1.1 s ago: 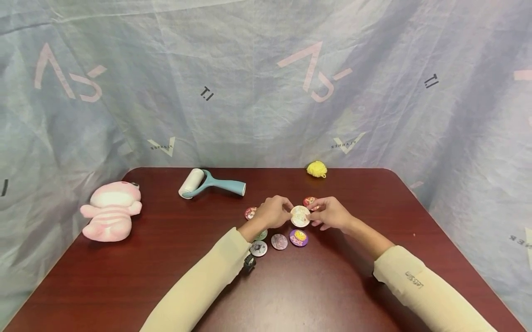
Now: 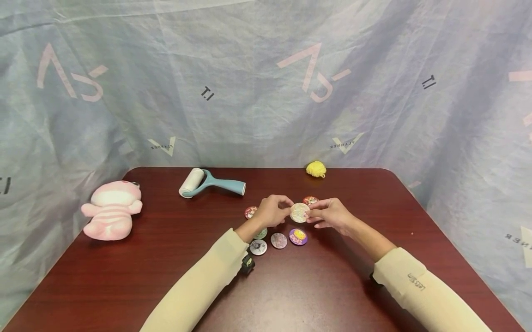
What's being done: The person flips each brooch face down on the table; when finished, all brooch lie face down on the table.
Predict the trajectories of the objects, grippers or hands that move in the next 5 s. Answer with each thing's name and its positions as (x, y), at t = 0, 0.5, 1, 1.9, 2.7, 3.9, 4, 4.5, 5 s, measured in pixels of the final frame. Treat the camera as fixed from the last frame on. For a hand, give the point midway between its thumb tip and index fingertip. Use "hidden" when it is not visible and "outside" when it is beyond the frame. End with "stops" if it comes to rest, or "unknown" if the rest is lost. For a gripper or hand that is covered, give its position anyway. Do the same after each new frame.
cream round brooch with silver back: (300, 213) (301, 213) (301, 210) (301, 209) (302, 210) (314, 220) (315, 221) (318, 221) (318, 223)
left hand: (296, 209) (297, 209) (298, 208) (296, 210) (297, 209) (309, 220) (310, 221) (313, 220) (314, 223)
right hand: (310, 212) (311, 212) (311, 210) (310, 210) (313, 209) (323, 222) (324, 222) (327, 223) (329, 225)

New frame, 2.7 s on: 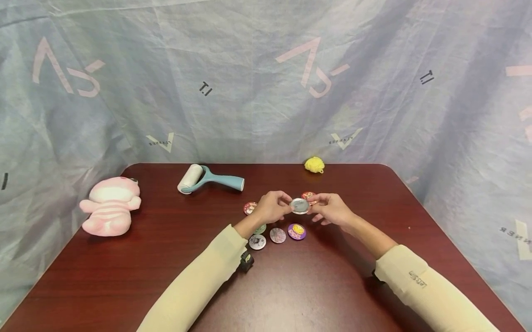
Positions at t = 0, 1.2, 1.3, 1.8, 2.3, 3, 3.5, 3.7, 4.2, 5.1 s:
cream round brooch with silver back: (300, 206) (312, 215) (313, 217) (316, 217) stops
left hand: (296, 205) (308, 216) (309, 217) (312, 216) (313, 219) (313, 218) (312, 207) (311, 204) (310, 198) (310, 197)
right hand: (311, 205) (322, 217) (322, 218) (326, 219) (328, 220) (328, 220) (328, 213) (326, 210) (327, 203) (322, 198)

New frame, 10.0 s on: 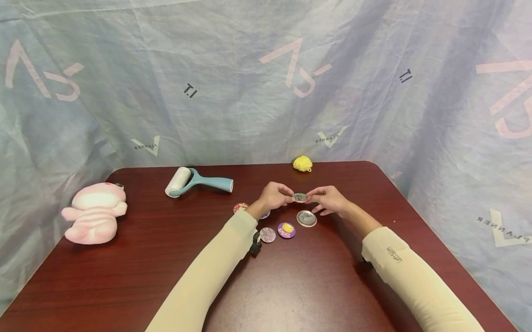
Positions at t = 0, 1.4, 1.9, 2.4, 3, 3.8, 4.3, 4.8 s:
left hand: (297, 198) (295, 200) (296, 202) (296, 203) (296, 202) (293, 202) (288, 212) (285, 222)
right hand: (310, 197) (308, 201) (309, 201) (309, 202) (310, 202) (310, 198) (299, 213) (295, 223)

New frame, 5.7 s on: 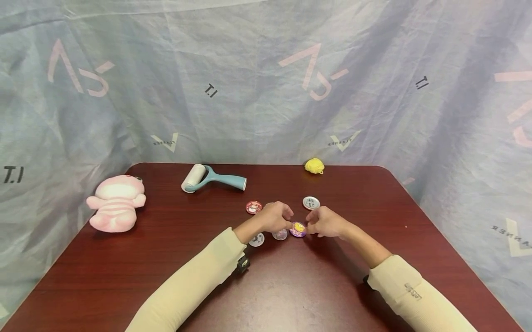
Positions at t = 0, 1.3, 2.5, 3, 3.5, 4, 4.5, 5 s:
purple and yellow round brooch: (298, 230) (298, 231) (299, 228) (300, 224) (301, 222) stops

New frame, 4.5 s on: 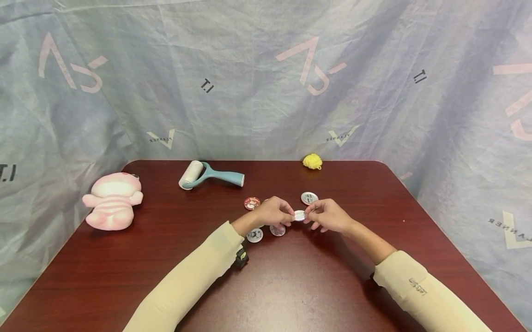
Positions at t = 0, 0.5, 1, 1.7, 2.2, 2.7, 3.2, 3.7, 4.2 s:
left hand: (297, 219) (298, 216) (296, 219) (296, 221) (296, 222) (296, 220) (286, 219) (275, 221) (276, 224)
right hand: (308, 216) (309, 215) (307, 219) (307, 223) (308, 226) (310, 221) (301, 220) (291, 222) (289, 227)

